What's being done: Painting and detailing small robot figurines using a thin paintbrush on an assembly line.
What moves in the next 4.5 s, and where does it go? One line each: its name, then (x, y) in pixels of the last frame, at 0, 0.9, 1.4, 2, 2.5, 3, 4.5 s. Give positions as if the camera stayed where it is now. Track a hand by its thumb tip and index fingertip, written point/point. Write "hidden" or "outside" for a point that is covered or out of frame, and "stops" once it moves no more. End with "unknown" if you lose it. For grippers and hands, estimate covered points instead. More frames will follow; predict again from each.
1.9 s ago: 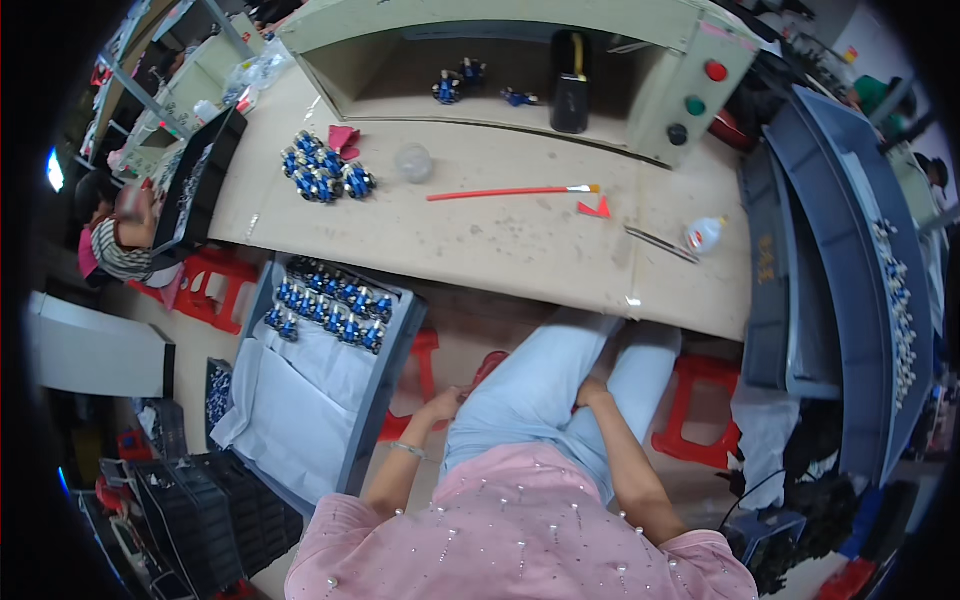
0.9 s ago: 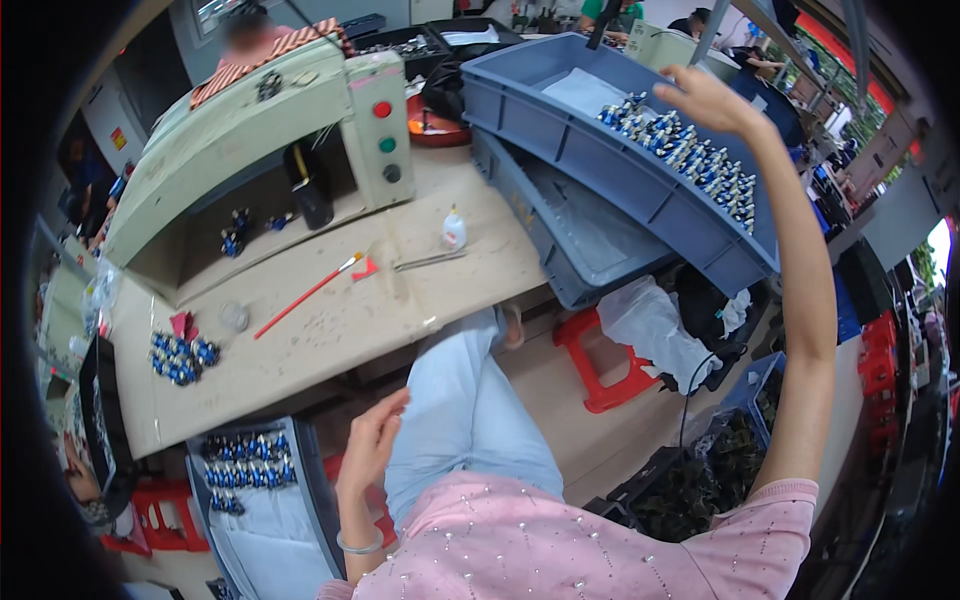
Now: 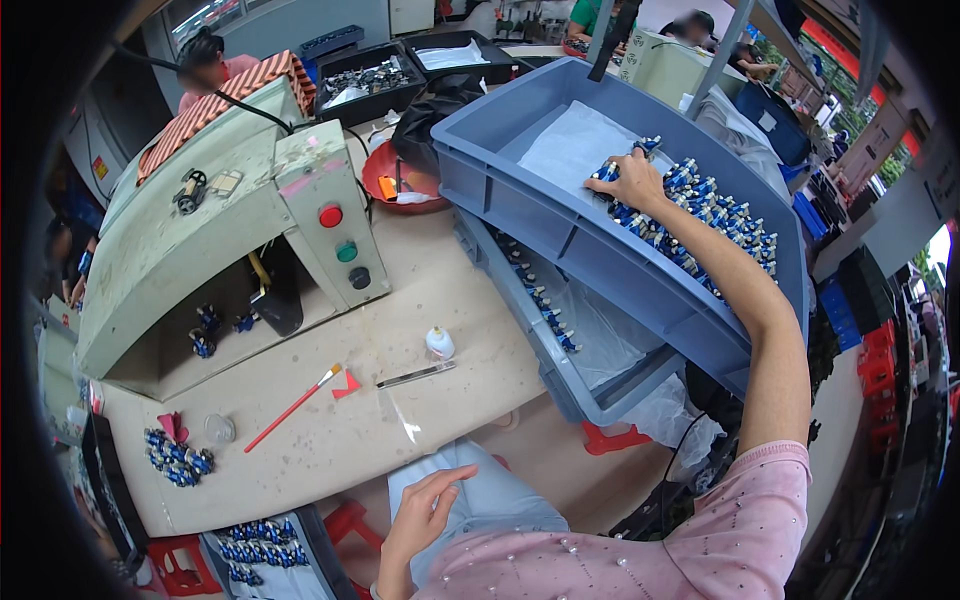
red-handled paintbrush: (294, 406) (294, 406) (277, 377) (272, 397) (272, 397) (277, 387) (502, 417)
blue-suited wheelchair figurine: hidden hidden (326, 440) (314, 413) (298, 435) (320, 469) (395, 451)
blue-suited wheelchair figurine: hidden hidden (310, 416) (287, 395) stops
blue-suited wheelchair figurine: hidden hidden (373, 447) (339, 408) stops
left hand: (456, 488)/(471, 469) (324, 450)/(319, 429) (277, 386)/(271, 377) (345, 426)/(294, 404) (320, 440)/(279, 422) (341, 485)/(301, 448) (413, 468)/(383, 428)
right hand: (589, 187)/(615, 164) (661, 14)/(629, 24) (325, 457)/(323, 421) (385, 386)/(378, 371) (324, 348)/(316, 345) (324, 341)/(318, 337) (427, 448)/(422, 440)

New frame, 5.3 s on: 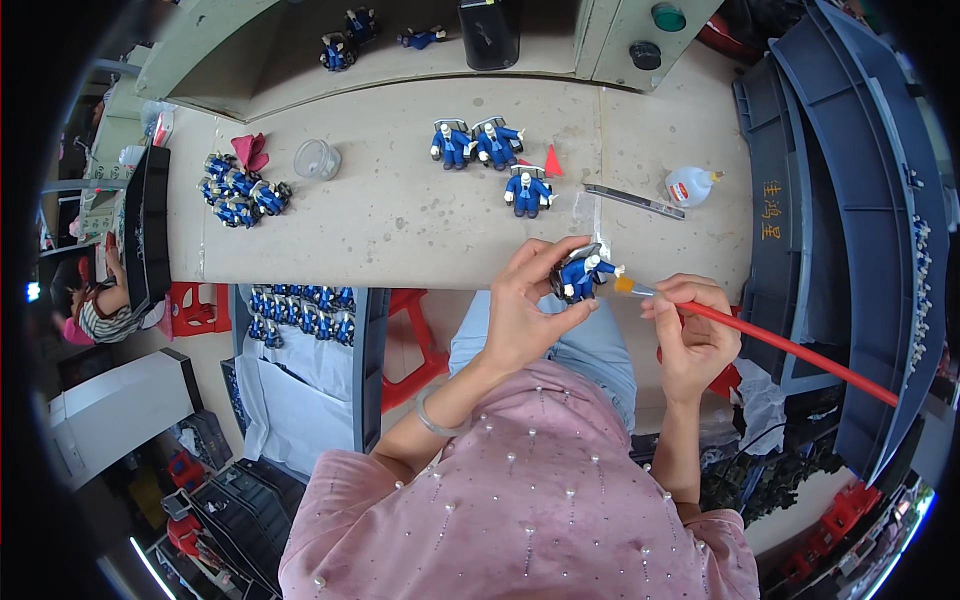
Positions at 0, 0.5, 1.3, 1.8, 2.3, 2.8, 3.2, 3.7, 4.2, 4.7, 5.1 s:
red-handled paintbrush: (758, 333) (728, 334) (704, 356) (670, 349) (683, 344) (682, 334) (677, 328) (694, 324) (696, 318) (694, 325) (690, 332)
blue-suited wheelchair figurine: (583, 274) (582, 273) (570, 269) (582, 278) (585, 276) (587, 281) (580, 296) (594, 310) (595, 290) stops
left hand: (592, 305)/(585, 240) (591, 307)/(571, 245) (581, 314)/(564, 245) (590, 321)/(576, 251) (591, 318)/(577, 252) (579, 296)/(582, 252) (537, 260)/(593, 275) (559, 290)/(588, 274) (563, 294)/(587, 269) (557, 288)/(591, 265) (564, 300)/(581, 262)
right hand: (658, 299)/(668, 292) (622, 299)/(630, 289) (658, 287)/(663, 270) (614, 287)/(628, 270) (623, 275)/(637, 263) (619, 273)/(634, 259) (605, 260)/(610, 253) (594, 249)/(594, 249) (634, 241)/(621, 239) (630, 254)/(628, 244) (627, 257)/(627, 248)

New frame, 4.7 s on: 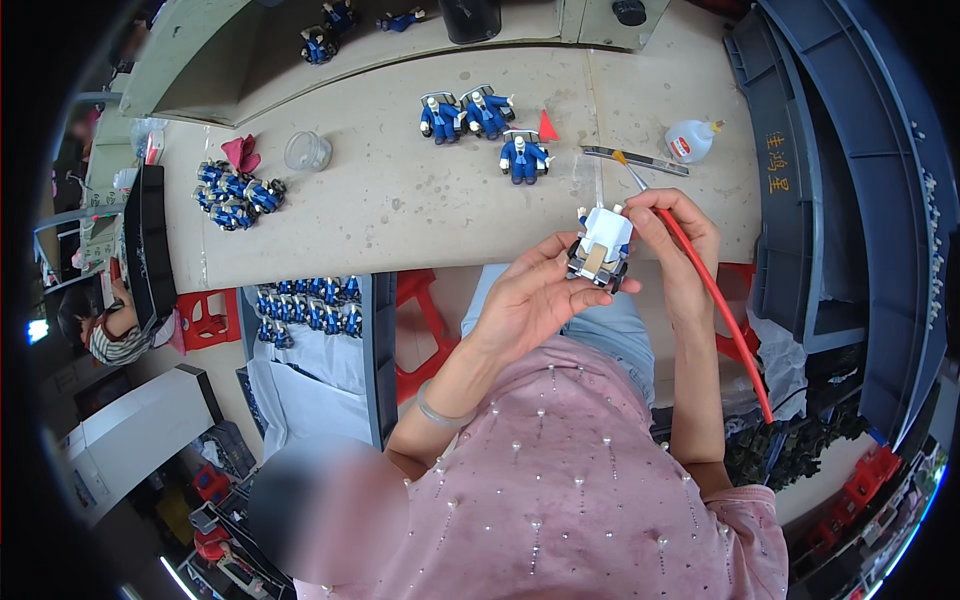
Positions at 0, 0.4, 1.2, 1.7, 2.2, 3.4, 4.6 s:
red-handled paintbrush: (710, 282) (705, 289) (686, 301) (673, 264) (675, 273) (673, 274) (588, 298)
blue-suited wheelchair figurine: (602, 247) (600, 250) (575, 251) (577, 248) (570, 230) (511, 227) (439, 200)
left hand: (561, 252)/(597, 229) (571, 264)/(585, 225) (594, 291)/(561, 224) (601, 303)/(546, 223) (598, 278)/(549, 209) (524, 262)/(495, 209) (446, 241)/(388, 168)
right hand: (635, 211)/(632, 202) (633, 215)/(632, 206) (606, 232)/(612, 212) (612, 217)/(595, 208) (601, 226)/(575, 218) (613, 221)/(569, 224) (543, 249)/(540, 241)

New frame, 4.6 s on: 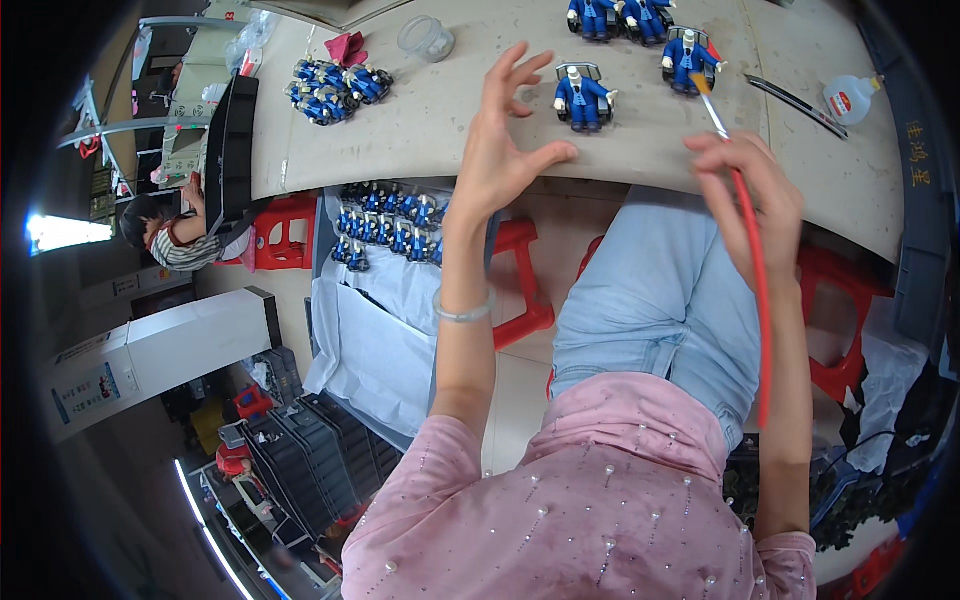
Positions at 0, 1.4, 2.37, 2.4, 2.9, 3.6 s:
red-handled paintbrush: (753, 243) (678, 172) (686, 177) (686, 175) (718, 215) hidden
blue-suited wheelchair figurine: (582, 97) (594, 84) (603, 100) (607, 101) (636, 128) (465, 238)
left hand: (582, 151)/(526, 49) (598, 121)/(562, 58) (594, 128)/(566, 71) (598, 130)/(570, 72) (637, 170)/(599, 95) (445, 271)/(451, 215)
right hand: (705, 172)/(707, 157) (632, 108)/(641, 92) (641, 117)/(652, 101) (643, 117)/(654, 102) (661, 151)/(676, 138) unknown

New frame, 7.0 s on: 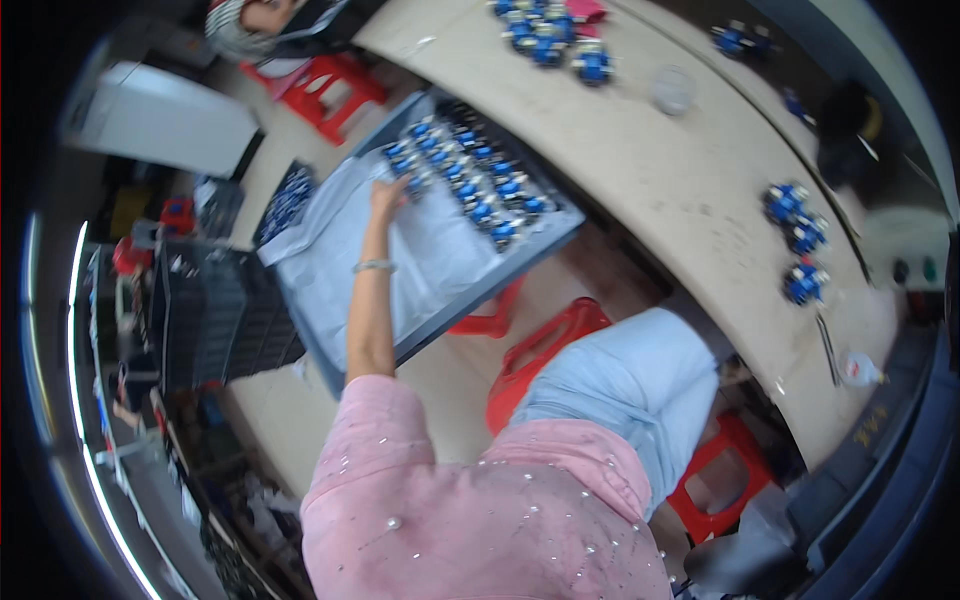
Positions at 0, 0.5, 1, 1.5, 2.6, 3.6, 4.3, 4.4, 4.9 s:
red-handled paintbrush: hidden hidden (842, 511) (825, 467) (830, 470) (782, 455) (803, 455) (805, 451) (804, 441)
blue-suited wheelchair figurine: (785, 204) (785, 204) (782, 198) (761, 329) (750, 357) (761, 371) (785, 373) (786, 372) (780, 367)
left hand: (408, 178)/(390, 190) (403, 150)/(374, 135) (772, 229)/(794, 174) (760, 378)/(781, 296) (744, 397)/(774, 330) (750, 417)/(775, 338) (768, 409)/(783, 334) (766, 409)/(781, 335) (753, 403)/(771, 326)

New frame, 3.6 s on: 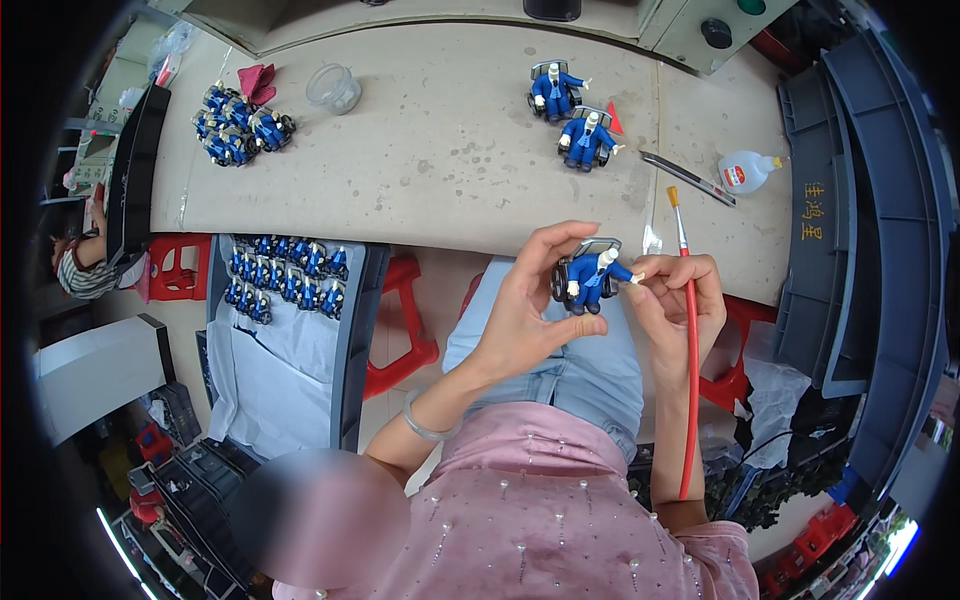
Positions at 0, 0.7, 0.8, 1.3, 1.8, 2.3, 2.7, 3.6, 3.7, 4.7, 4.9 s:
red-handled paintbrush: (693, 342) (717, 331) (715, 327) (705, 318) (717, 307) (719, 319) (721, 321) (715, 307) (716, 307) (703, 305) (698, 308)
blue-suited wheelchair figurine: (591, 276) (618, 262) (617, 260) (609, 257) (613, 255) (610, 266) (613, 268) (615, 266) (615, 275) (617, 280) (618, 290)
left hand: (613, 332)/(589, 226) (622, 315)/(590, 219) (620, 316)/(588, 221) (616, 309)/(571, 220) (617, 305)/(601, 222) (618, 311)/(602, 235) (615, 316)/(604, 236) (605, 294)/(603, 251) (578, 265)/(617, 273) (572, 265)/(618, 288) (568, 263)/(633, 311)
right hand: (633, 288)/(670, 280) (663, 262)/(687, 243) (658, 261)/(683, 241) (640, 261)/(675, 249) (657, 258)/(693, 251) (656, 251)/(686, 249) (658, 257)/(692, 256) (651, 251)/(677, 251) (648, 252)/(671, 251) (638, 260)/(642, 236) (636, 244)/(627, 245)

